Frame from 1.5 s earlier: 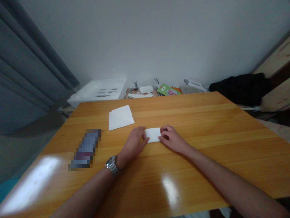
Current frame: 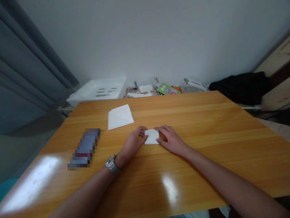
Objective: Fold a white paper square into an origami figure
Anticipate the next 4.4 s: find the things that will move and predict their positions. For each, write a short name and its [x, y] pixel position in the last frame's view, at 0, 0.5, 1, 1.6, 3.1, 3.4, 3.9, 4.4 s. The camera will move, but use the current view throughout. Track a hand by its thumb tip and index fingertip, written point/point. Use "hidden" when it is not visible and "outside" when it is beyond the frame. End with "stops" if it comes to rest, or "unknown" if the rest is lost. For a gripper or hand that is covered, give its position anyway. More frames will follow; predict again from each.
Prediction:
folded white origami paper: [152, 136] [155, 137] [155, 137] [154, 137] [153, 143] [153, 145] [155, 144] [156, 139]
left hand: [148, 136]/[147, 131] [150, 136]/[149, 131] [148, 134]/[148, 130] [148, 134]/[147, 129] [150, 135]/[148, 136] [150, 135]/[149, 137] [152, 137]/[151, 136] [150, 134]/[148, 136]
right hand: [158, 139]/[155, 129] [160, 133]/[160, 131] [160, 133]/[160, 131] [160, 133]/[160, 132] [158, 138]/[158, 140] [157, 140]/[158, 141] [158, 137]/[160, 140] [160, 134]/[162, 138]

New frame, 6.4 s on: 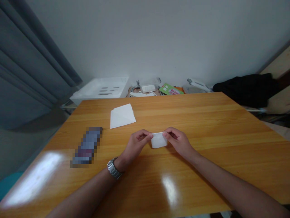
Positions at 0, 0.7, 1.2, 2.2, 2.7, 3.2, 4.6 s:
folded white origami paper: [159, 140] [159, 140] [157, 142] [155, 147] [154, 143] [155, 144] [159, 146]
left hand: [153, 135]/[152, 137] [152, 135]/[152, 136] [150, 132]/[150, 136] [156, 138]/[155, 140] [153, 134]/[152, 138] [154, 135]/[154, 138] [156, 140]/[156, 143]
right hand: [164, 134]/[164, 137] [165, 133]/[164, 136] [162, 134]/[160, 136] [159, 139]/[159, 142] [160, 137]/[160, 141] [159, 138]/[159, 141] [161, 136]/[161, 138]

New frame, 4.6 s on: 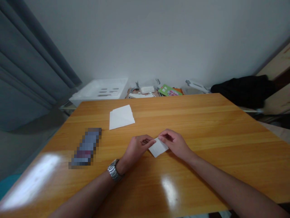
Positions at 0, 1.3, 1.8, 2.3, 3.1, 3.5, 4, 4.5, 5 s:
folded white origami paper: [158, 147] [158, 141] [160, 141] [157, 138] stops
left hand: [155, 141]/[155, 143] [151, 138]/[151, 142] [153, 146]/[158, 139] [152, 145]/[156, 137] [149, 156]/[156, 144] [150, 156]/[156, 144] [149, 158]/[156, 147] [152, 157]/[156, 145] [154, 151]/[157, 139]
right hand: [160, 137]/[160, 139] [162, 135]/[160, 135] [161, 134]/[158, 134] [160, 141]/[156, 132] [160, 142]/[156, 131] [163, 139]/[160, 129] stops

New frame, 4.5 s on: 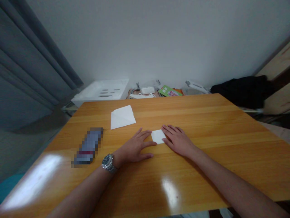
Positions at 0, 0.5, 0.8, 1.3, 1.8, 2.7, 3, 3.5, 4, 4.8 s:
folded white origami paper: [159, 137] [158, 137] [158, 137] [159, 134] [154, 132] [154, 139] [154, 139] [153, 132] [155, 130] [152, 131]
left hand: [152, 156]/[157, 144] [155, 150]/[158, 138] [155, 149]/[158, 138] [156, 153]/[162, 141] [152, 142]/[154, 134] [152, 141]/[153, 139] [153, 143]/[153, 139] [158, 150]/[160, 137] [156, 149]/[160, 138] [156, 148]/[157, 137]
right hand: [164, 138]/[161, 129] [165, 136]/[160, 129] [164, 138]/[159, 131] [164, 136]/[160, 129] [161, 145]/[156, 138] [158, 143]/[155, 142] [160, 137]/[158, 137] [165, 132]/[163, 122] [169, 132]/[160, 122] [162, 140]/[156, 135]

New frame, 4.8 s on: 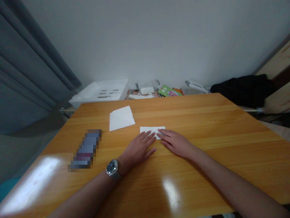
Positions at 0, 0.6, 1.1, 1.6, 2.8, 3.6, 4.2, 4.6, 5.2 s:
folded white origami paper: [152, 133] [152, 135] [149, 135] [156, 139] stops
left hand: [156, 150]/[158, 139] [154, 147]/[155, 139] [152, 143]/[153, 140] [157, 154]/[160, 147] [158, 156]/[162, 148] [157, 154]/[161, 147] [158, 154]/[163, 146] [157, 152]/[162, 144] [156, 154]/[163, 148]
right hand: [163, 142]/[156, 136] [165, 143]/[160, 139] [164, 143]/[160, 140] [167, 134]/[165, 135] [163, 134]/[165, 134] stops

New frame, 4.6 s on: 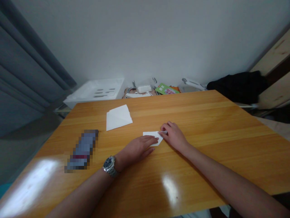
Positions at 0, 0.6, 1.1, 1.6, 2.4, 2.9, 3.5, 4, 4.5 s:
folded white origami paper: [153, 137] [153, 138] [152, 137] [149, 133] stops
right hand: [160, 132]/[162, 132] [160, 132]/[162, 132] [160, 132]/[162, 132] [160, 140]/[155, 135] [161, 142]/[155, 137] [164, 135]/[158, 130] [168, 128]/[164, 123] [162, 142]/[156, 132] [163, 146]/[155, 134]

